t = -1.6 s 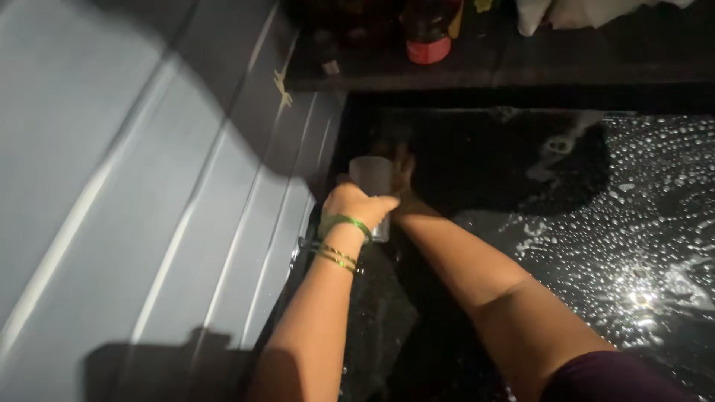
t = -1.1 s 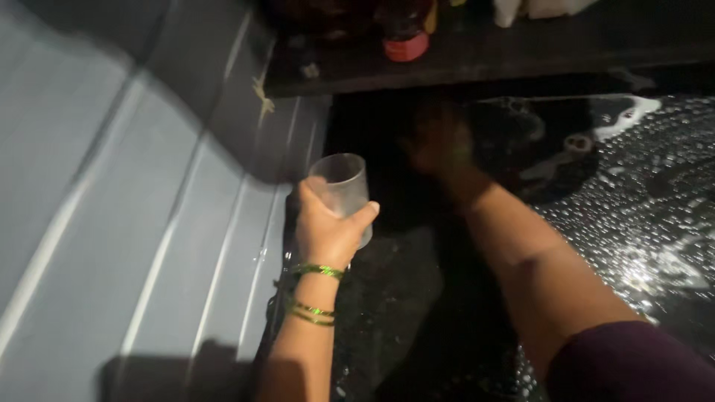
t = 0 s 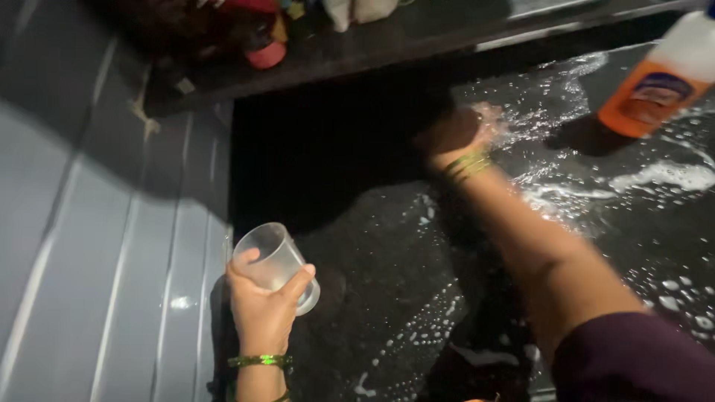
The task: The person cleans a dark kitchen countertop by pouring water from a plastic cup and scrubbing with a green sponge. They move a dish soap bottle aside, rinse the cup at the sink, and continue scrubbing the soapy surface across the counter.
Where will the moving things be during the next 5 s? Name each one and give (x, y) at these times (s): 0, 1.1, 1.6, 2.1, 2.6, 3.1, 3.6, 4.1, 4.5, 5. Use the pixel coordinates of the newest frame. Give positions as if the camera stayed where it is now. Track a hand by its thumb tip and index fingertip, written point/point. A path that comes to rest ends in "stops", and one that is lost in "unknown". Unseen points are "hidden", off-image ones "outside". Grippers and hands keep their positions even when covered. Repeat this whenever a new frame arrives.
clear plastic cup: (275, 265) (274, 308) (305, 307) (286, 274) (242, 283) (269, 287) (312, 301) (359, 301) (387, 280) (361, 330)
left hand: (311, 268)/(258, 248) (310, 334)/(258, 287) (311, 346)/(284, 287) (273, 297)/(261, 250) (274, 313)/(209, 262) (299, 321)/(240, 264) (343, 336)/(291, 272) (394, 329)/(342, 273) (427, 301)/(362, 258) (399, 329)/(340, 315)
right hand: (413, 141)/(436, 123) (313, 330)/(309, 287) (467, 217)/(480, 194) (313, 263)/(325, 268) outside/(209, 396) (413, 336)/(424, 283) outside/(323, 349) (624, 255)/(646, 218) (375, 393)/(357, 352) (527, 198)/(547, 158)

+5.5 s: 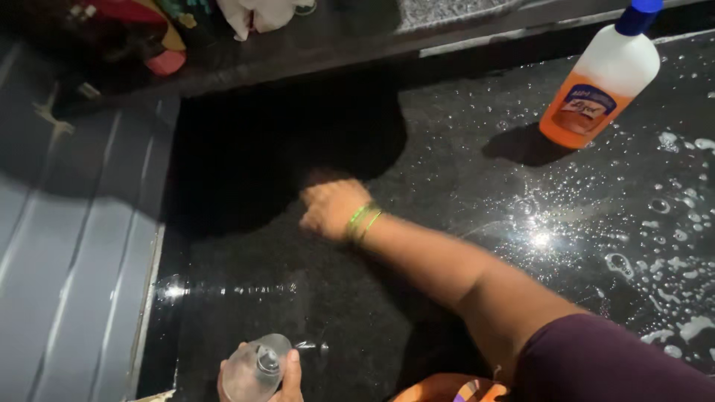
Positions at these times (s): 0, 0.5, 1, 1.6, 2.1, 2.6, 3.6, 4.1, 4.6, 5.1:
clear plastic cup: (256, 369) (257, 360) (254, 355) (300, 307) (411, 247) (405, 228) (398, 217) (384, 223) (386, 212) (459, 179)
orange cleaner bottle with blue cap: (600, 83) (604, 77) (483, 109) (344, 169) stops
left hand: (291, 353)/(220, 364) (291, 348)/(268, 345) (287, 336)/(242, 330) (339, 308)/(292, 291) (445, 264)/(396, 225) (440, 241)/(387, 211) (429, 226)/(380, 206) (417, 225)/(381, 206) (414, 201)/(373, 181) (489, 195)/(452, 170)
right hand: (318, 223)/(324, 212) (531, 132)/(579, 97) (473, 119)/(504, 107) (356, 358)/(363, 304) (571, 314)/(580, 268) (482, 314)/(466, 269) (471, 180)/(471, 149) (446, 196)/(444, 166) (654, 136)/(691, 120) (524, 355)/(518, 304)

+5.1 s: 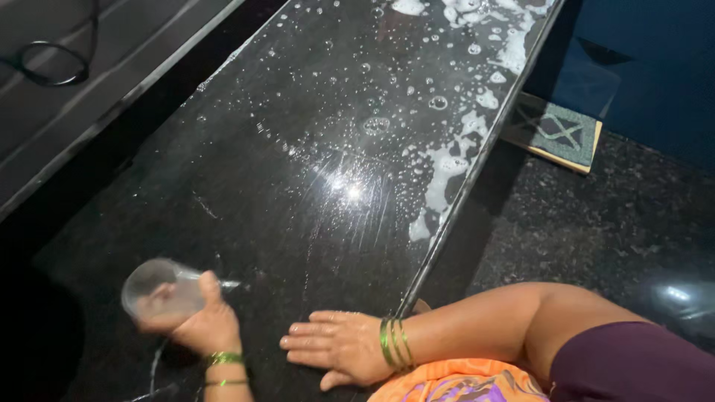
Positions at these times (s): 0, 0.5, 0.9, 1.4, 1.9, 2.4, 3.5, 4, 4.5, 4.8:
clear plastic cup: (165, 293) (215, 233) (209, 238) (214, 232) (243, 227) (245, 235) (243, 247) (241, 232) (239, 215) (301, 152)
left hand: (212, 274)/(148, 295) (257, 225)/(193, 236) (248, 223)/(189, 238) (254, 223)/(192, 236) (274, 212)/(215, 239) (276, 217)/(222, 243) (272, 227)/(222, 251) unknown
right hand: (325, 390)/(291, 354) (413, 188)/(389, 165) (355, 169)/(334, 138) (367, 98)/(371, 66) (342, 107)/(335, 89) (310, 191)/(276, 164) (233, 102)/(227, 80) (368, 53)/(376, 38) (420, 63)/(422, 37) (432, 139)/(421, 129)

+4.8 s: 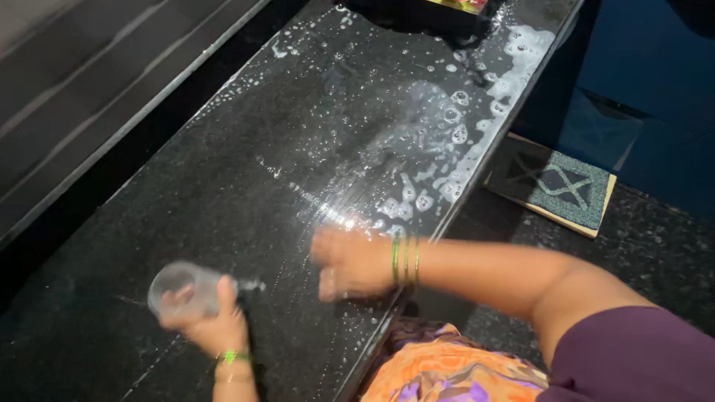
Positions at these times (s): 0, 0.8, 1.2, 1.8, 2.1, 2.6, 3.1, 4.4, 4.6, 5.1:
clear plastic cup: (188, 293) (215, 257) (222, 238) (305, 146) (299, 157) (306, 147) (314, 130) (321, 123) (317, 124) (314, 128)
left hand: (228, 280)/(164, 296) (251, 244)/(194, 258) (259, 229)/(205, 242) (330, 142)/(295, 147) (323, 146)/(284, 154) (334, 141)/(296, 153) (344, 126)/(302, 135) (347, 119)/(302, 127) (345, 123)/(302, 129) (343, 126)/(302, 131)
right hand: (340, 279)/(336, 257) (371, 192)/(370, 171) (392, 164)/(395, 145) (506, 40)/(509, 28) outside outside outside (436, 103)/(430, 78) (457, 131)/(446, 100) (468, 99)/(466, 64)

